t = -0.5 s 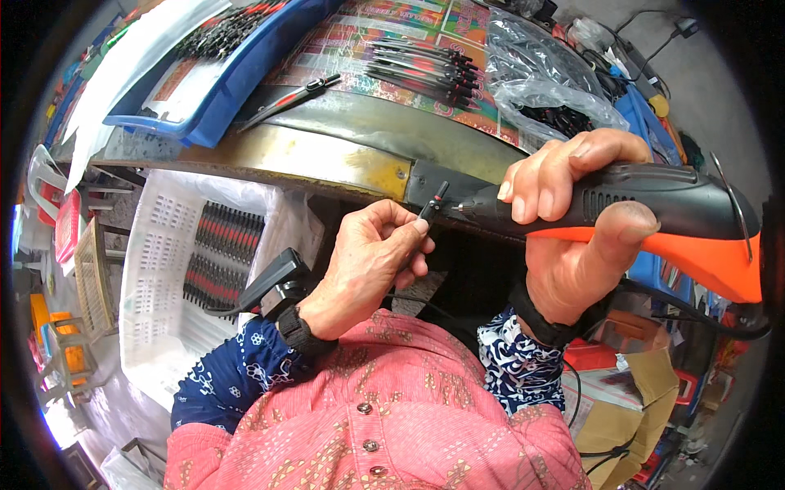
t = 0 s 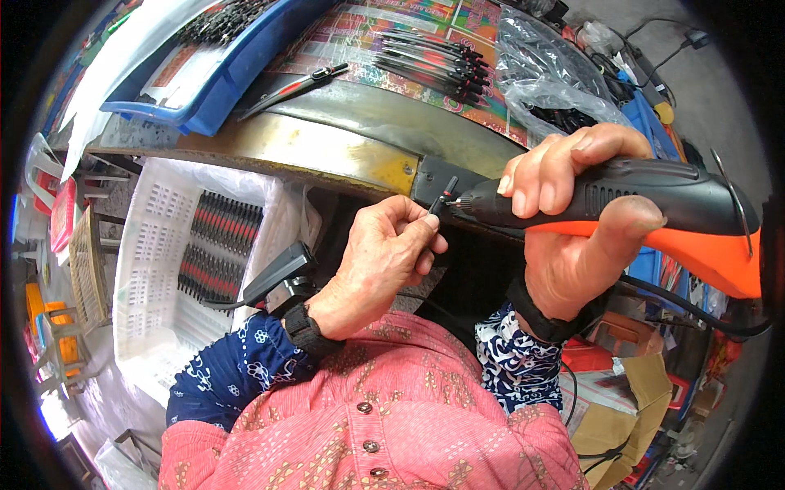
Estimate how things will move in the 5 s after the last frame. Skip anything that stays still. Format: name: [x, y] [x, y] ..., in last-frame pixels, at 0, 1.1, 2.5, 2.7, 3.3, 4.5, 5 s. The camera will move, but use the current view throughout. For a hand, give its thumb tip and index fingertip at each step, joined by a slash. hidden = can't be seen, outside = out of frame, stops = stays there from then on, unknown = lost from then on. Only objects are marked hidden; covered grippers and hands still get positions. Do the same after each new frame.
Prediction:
black and orange electric screwdriver: [638, 208] [618, 186] [610, 173] [597, 150] [593, 108] [666, 218] [666, 205]
black and red drawing compass: [433, 213] [436, 213] [432, 213] [431, 213] [430, 213] [303, 96] [303, 93]
left hand: [438, 217]/[433, 228] [444, 219]/[437, 229] [441, 218]/[432, 229] [441, 216]/[431, 230] [438, 215]/[427, 229] [314, 105]/[309, 91] [383, 73]/[388, 61]
right hand: [679, 230]/[578, 134] [644, 175]/[546, 112] [669, 180]/[533, 100] [654, 145]/[531, 98] [561, 100]/[499, 85] [684, 237]/[606, 156] [668, 201]/[602, 153]

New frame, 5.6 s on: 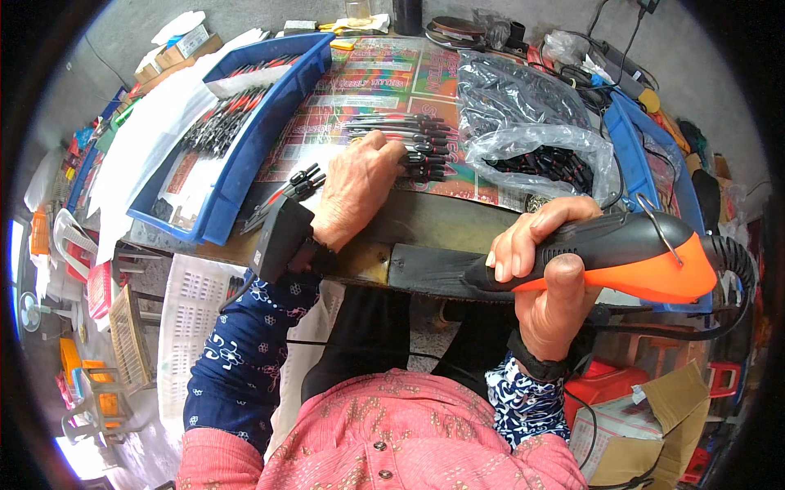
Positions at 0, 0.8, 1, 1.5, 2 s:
black and orange electric screwdriver: [604, 255] [598, 266] [591, 282] [567, 314] [525, 310]
black and red drawing compass: hidden [402, 158] [396, 188] [409, 293] [413, 290]
left hand: [399, 169]/[394, 158] [397, 164]/[397, 146] [395, 207]/[390, 186] [416, 306]/[416, 299] [416, 294]/[418, 298]
right hand: [574, 256]/[540, 219] [585, 269]/[540, 215] [595, 290]/[544, 218] [577, 343]/[526, 231] [529, 347]/[476, 225]

